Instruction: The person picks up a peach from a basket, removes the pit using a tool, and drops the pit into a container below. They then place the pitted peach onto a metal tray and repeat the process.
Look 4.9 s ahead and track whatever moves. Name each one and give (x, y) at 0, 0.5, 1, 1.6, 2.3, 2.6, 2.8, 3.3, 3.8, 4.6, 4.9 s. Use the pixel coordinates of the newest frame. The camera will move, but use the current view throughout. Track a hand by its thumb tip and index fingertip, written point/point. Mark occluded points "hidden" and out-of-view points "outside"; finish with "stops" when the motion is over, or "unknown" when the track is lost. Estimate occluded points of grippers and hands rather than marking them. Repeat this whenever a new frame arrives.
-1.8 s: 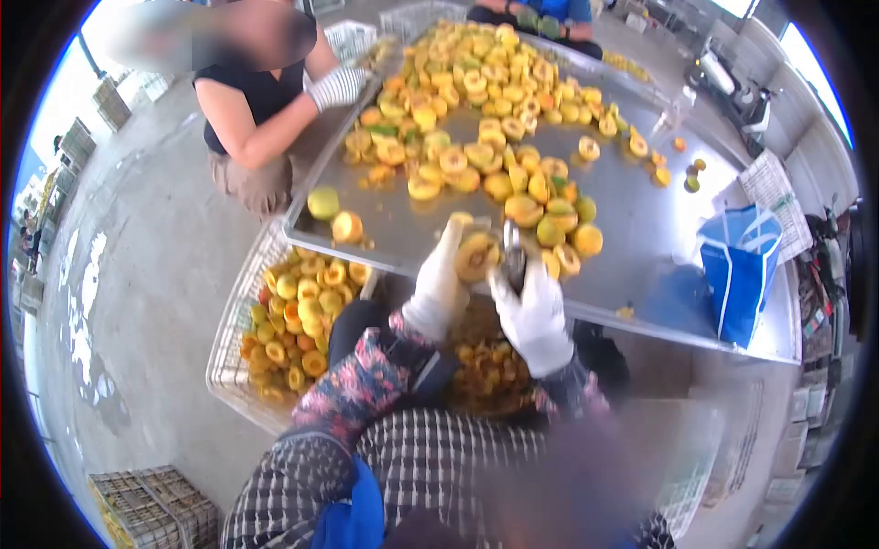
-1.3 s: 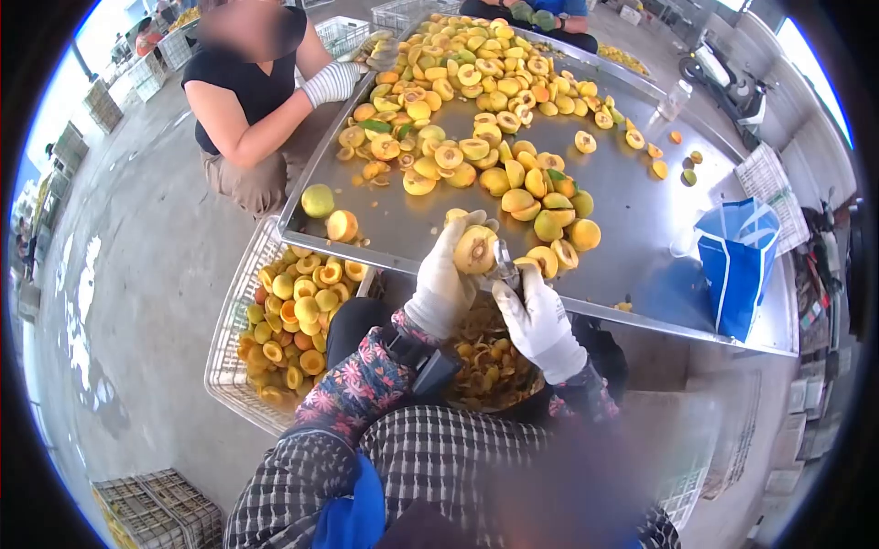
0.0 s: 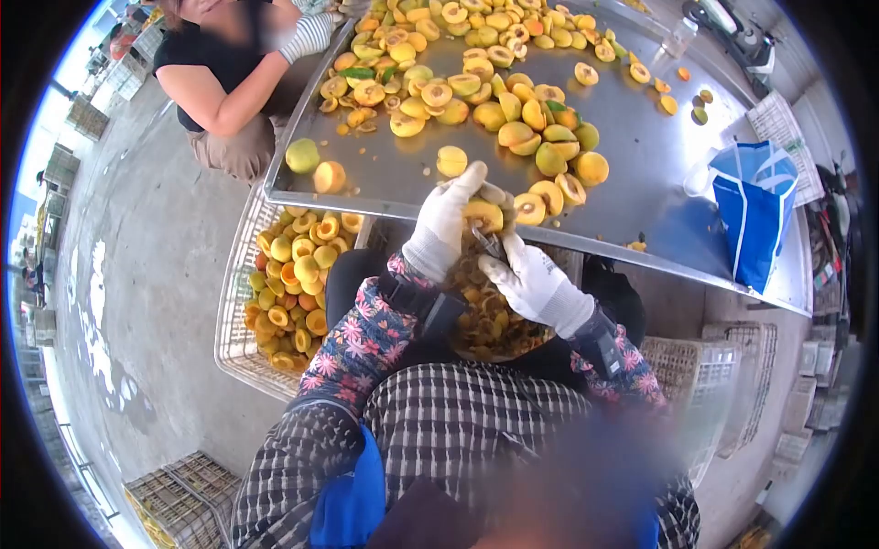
yellow-green peach half: (482, 215) (495, 232) hidden hidden (345, 226) hidden hidden hidden hidden hidden hidden
left hand: (469, 166)/(498, 197) (489, 195)/(505, 220) (490, 194)/(502, 218) (496, 198)/(503, 233) (334, 195)/(353, 201) (305, 246)/(290, 231) (327, 236)/(314, 215) (323, 333)/(321, 312) (266, 290)/(254, 283) (257, 314)/(253, 323) (255, 318)/(249, 326)
right hand: (488, 263)/(492, 238) (491, 277)/(491, 275) (482, 273)/(482, 268) (491, 274)/(484, 288) (507, 312)/(502, 300) (497, 312)/(497, 296) (492, 307)/(501, 299) (484, 301)/(496, 293) (491, 304)/(500, 302) (495, 306)/(499, 289) (492, 305)/(496, 291)

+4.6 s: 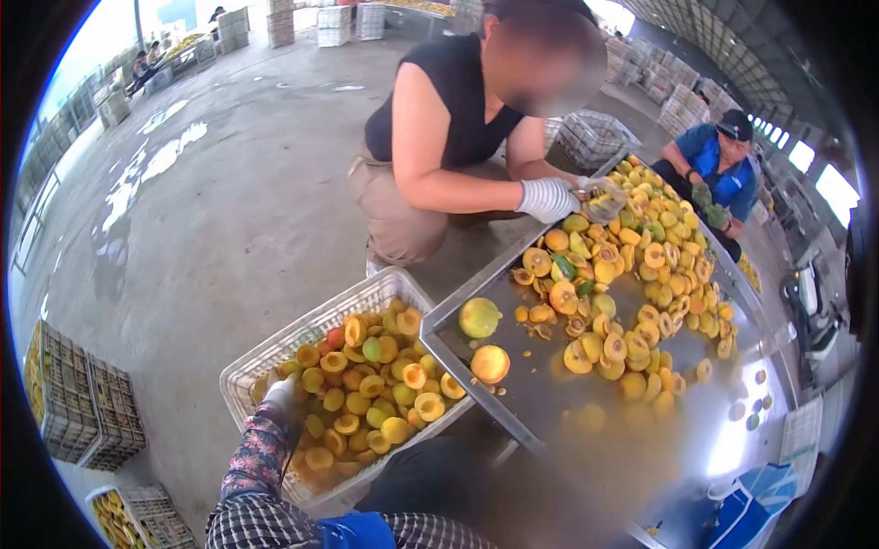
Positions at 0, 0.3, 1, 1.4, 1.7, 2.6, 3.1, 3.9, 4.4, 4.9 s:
metal pitting tool: hidden hidden hidden hidden hidden hidden (551, 524) (674, 472) (639, 512) (611, 503)
yellow peach half: (611, 484) (611, 484) (611, 484) (611, 484) (611, 484) (611, 484) (611, 484) (604, 478) (604, 470) (598, 472)
left hand: (295, 375)/(282, 373) (289, 375)/(275, 369) (294, 377)/(284, 371) (409, 337)/(412, 323) (393, 314)/(387, 300) (435, 368)/(437, 349) (389, 397)/(380, 392) (641, 477)/(642, 467) (639, 462)/(645, 458) (624, 454)/(630, 466)
right hand: (525, 532)/(532, 516) (525, 532)/(532, 519) (521, 531)/(528, 521) (519, 531)/(527, 512) (519, 533)/(524, 517) (527, 537)/(530, 528) (553, 545)/(558, 526) (651, 486)/(666, 477) (628, 529)/(646, 512) (592, 522)/(612, 512)

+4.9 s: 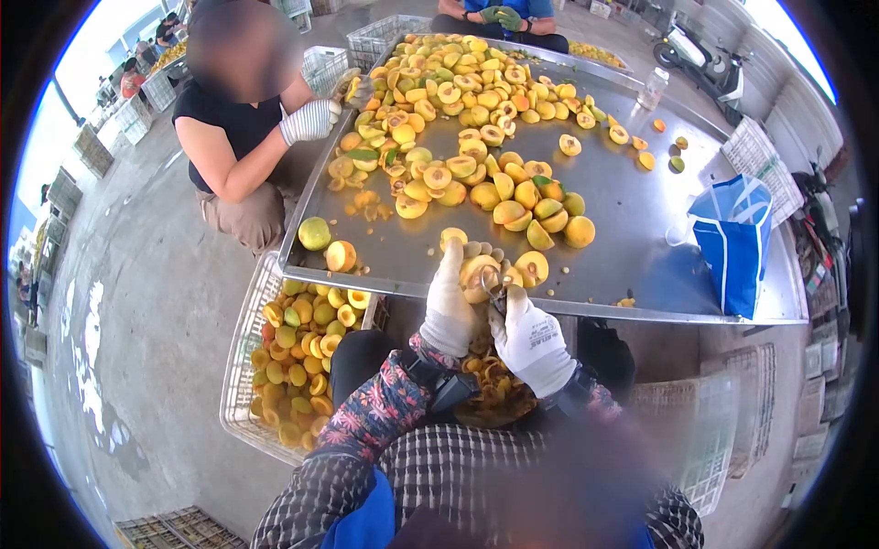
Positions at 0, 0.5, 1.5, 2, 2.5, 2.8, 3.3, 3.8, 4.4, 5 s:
metal pitting tool: (496, 291) (490, 281) (514, 327) (524, 365) (525, 352) (529, 311) (517, 283) (502, 299) (501, 307) (507, 319)
yellow peach half: (478, 276) (474, 267) (500, 313) (358, 261) hidden hidden hidden hidden hidden hidden
yellow peach half: (512, 277) (512, 277) (512, 277) (512, 277) (515, 274) (498, 254) (505, 261) (499, 275) (509, 281) (516, 297)
left hand: (449, 241)/(474, 249) (446, 228)/(478, 238) (511, 264)/(517, 298) (389, 270)/(379, 259) (517, 283)/(505, 257) (488, 244)/(487, 231) (477, 245)/(489, 233) (469, 238)/(491, 254) (496, 242)/(507, 266) (513, 255)/(515, 279)
right hand: (493, 318)/(507, 300) (490, 303)/(498, 279) (519, 335)/(510, 350) (529, 386)/(527, 362) (533, 375)/(533, 346) (533, 338)/(538, 301) (517, 306)/(529, 293) (497, 315)/(508, 305) (500, 320)/(508, 306) (506, 331)/(506, 313)

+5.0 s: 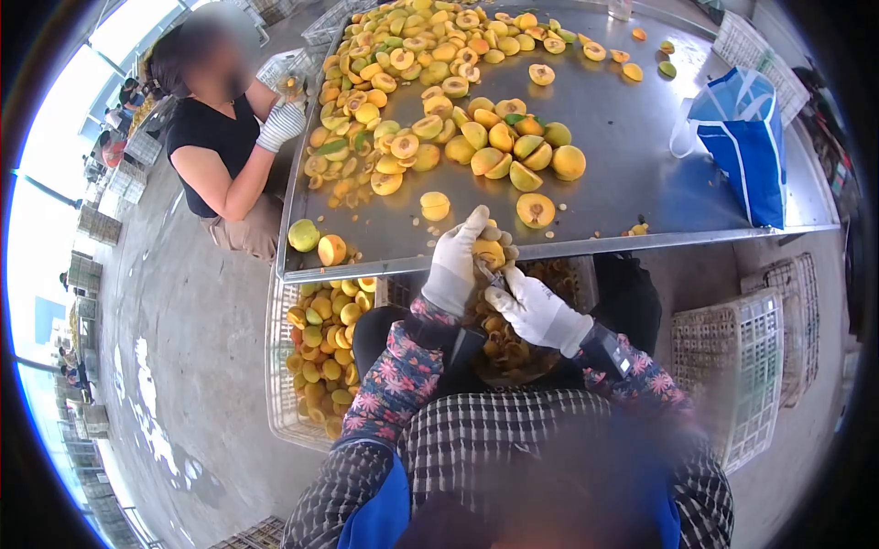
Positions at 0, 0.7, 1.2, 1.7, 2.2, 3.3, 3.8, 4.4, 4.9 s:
metal pitting tool: (493, 277) (496, 283) (537, 325) (526, 314) (556, 279) (484, 239) (447, 269) (471, 280) (476, 288)
yellow peach half: (536, 210) (536, 210) (536, 210) (536, 210) (536, 210) (422, 243) (431, 249) (452, 260) (468, 269)
left hand: (481, 208)/(493, 232) (472, 209)/(491, 234) (379, 257)/(367, 254) (487, 242)/(487, 229) (514, 270)/(500, 257) (400, 232)/(409, 210) (388, 238)/(414, 224) (401, 236)/(449, 231) (428, 225)/(472, 246)
right hand: (493, 291)/(493, 270) (495, 293)/(487, 304) (544, 341)/(538, 311) (530, 330)/(525, 295) (550, 295)/(549, 258) (493, 275)/(480, 259) (454, 288)/(459, 269) (475, 300)/(474, 271) (480, 302)/(477, 320)

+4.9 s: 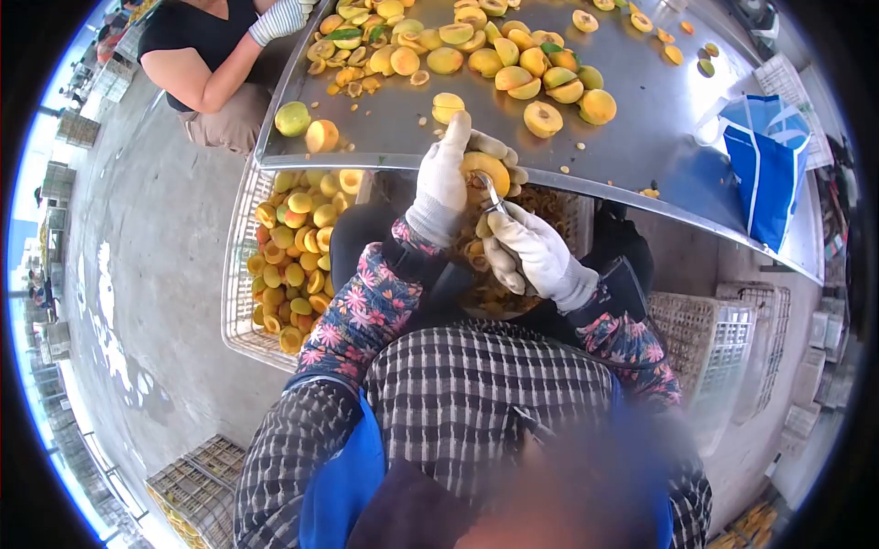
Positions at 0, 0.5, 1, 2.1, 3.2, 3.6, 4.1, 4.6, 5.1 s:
metal pitting tool: (492, 196) (505, 201) (540, 249) (550, 220) (549, 215) (538, 187) (491, 153) (483, 172) (480, 175)
yellow peach half: (485, 174) (501, 176) (442, 169) hidden hidden hidden hidden hidden hidden
yellow-green peach half: (543, 118) (543, 118) (543, 118) (350, 117) (325, 113) stops
yellow peach half: (445, 60) (445, 60) (445, 60) (445, 60) (463, 44) (487, 33) (483, 102) (486, 122) (500, 123)
left hand: (453, 113)/(496, 150) (477, 120)/(507, 149) (441, 135)/(445, 143) (371, 119)/(356, 101) (468, 66)/(445, 44) (441, 37)/(467, 35) (426, 65)/(470, 86) (463, 79)/(484, 114) (473, 87)/(490, 119)
right hand: (494, 213)/(485, 233) (508, 215)/(496, 236) (541, 271)/(550, 260) (557, 242)/(557, 234) (555, 237)/(554, 225) (543, 211)/(544, 196) (497, 172)/(513, 157) (482, 202)/(490, 159) (482, 203)/(485, 170)

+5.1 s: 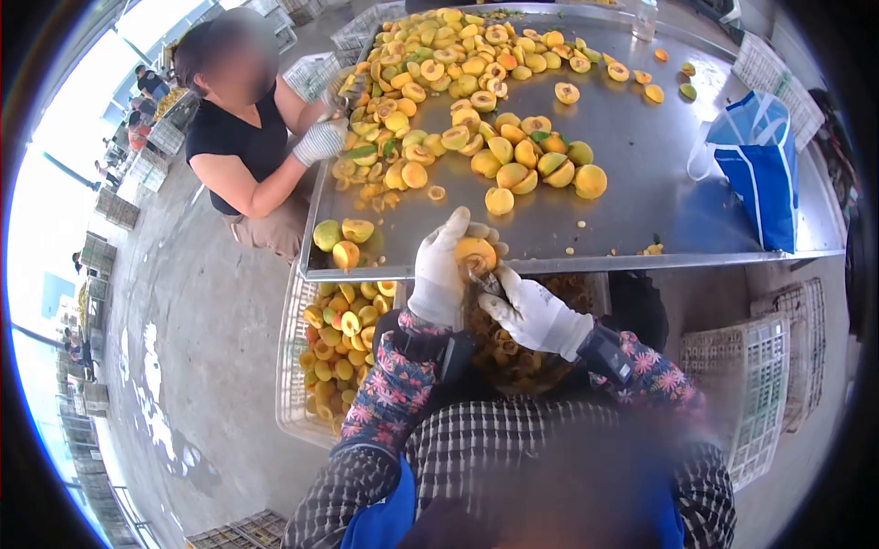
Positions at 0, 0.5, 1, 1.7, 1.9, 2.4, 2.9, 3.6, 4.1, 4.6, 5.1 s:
metal pitting tool: (485, 280) (490, 288) (511, 287) (541, 340) (537, 334) (527, 317) (515, 296) (504, 280) (501, 296) (506, 288) (529, 302)
yellow peach half: (475, 255) (482, 264) (506, 264) hidden hidden hidden hidden hidden hidden hidden hidden
orange-yellow peach half: (415, 174) (415, 174) (415, 174) (415, 174) (415, 174) (412, 155) (439, 220) (489, 256) (484, 275) (493, 269) (520, 271)
left hand: (464, 211)/(483, 233) (474, 216)/(492, 242) (494, 223)/(512, 241) (424, 205)/(419, 185) (456, 222)/(454, 197) (426, 184)/(423, 160) (416, 194)/(450, 202) (468, 231)/(497, 238) (437, 224)/(482, 254) (449, 214)/(492, 253) (491, 219)/(522, 254)
right hand: (489, 303)/(489, 274) (490, 305)/(484, 280) (524, 294)/(516, 322) (551, 355)/(542, 325) (548, 351)/(539, 321) (541, 353)/(540, 329) (522, 322)/(521, 281) (511, 302)/(515, 278) (506, 315)/(508, 283) (511, 303)/(499, 317) (531, 317)/(525, 325)

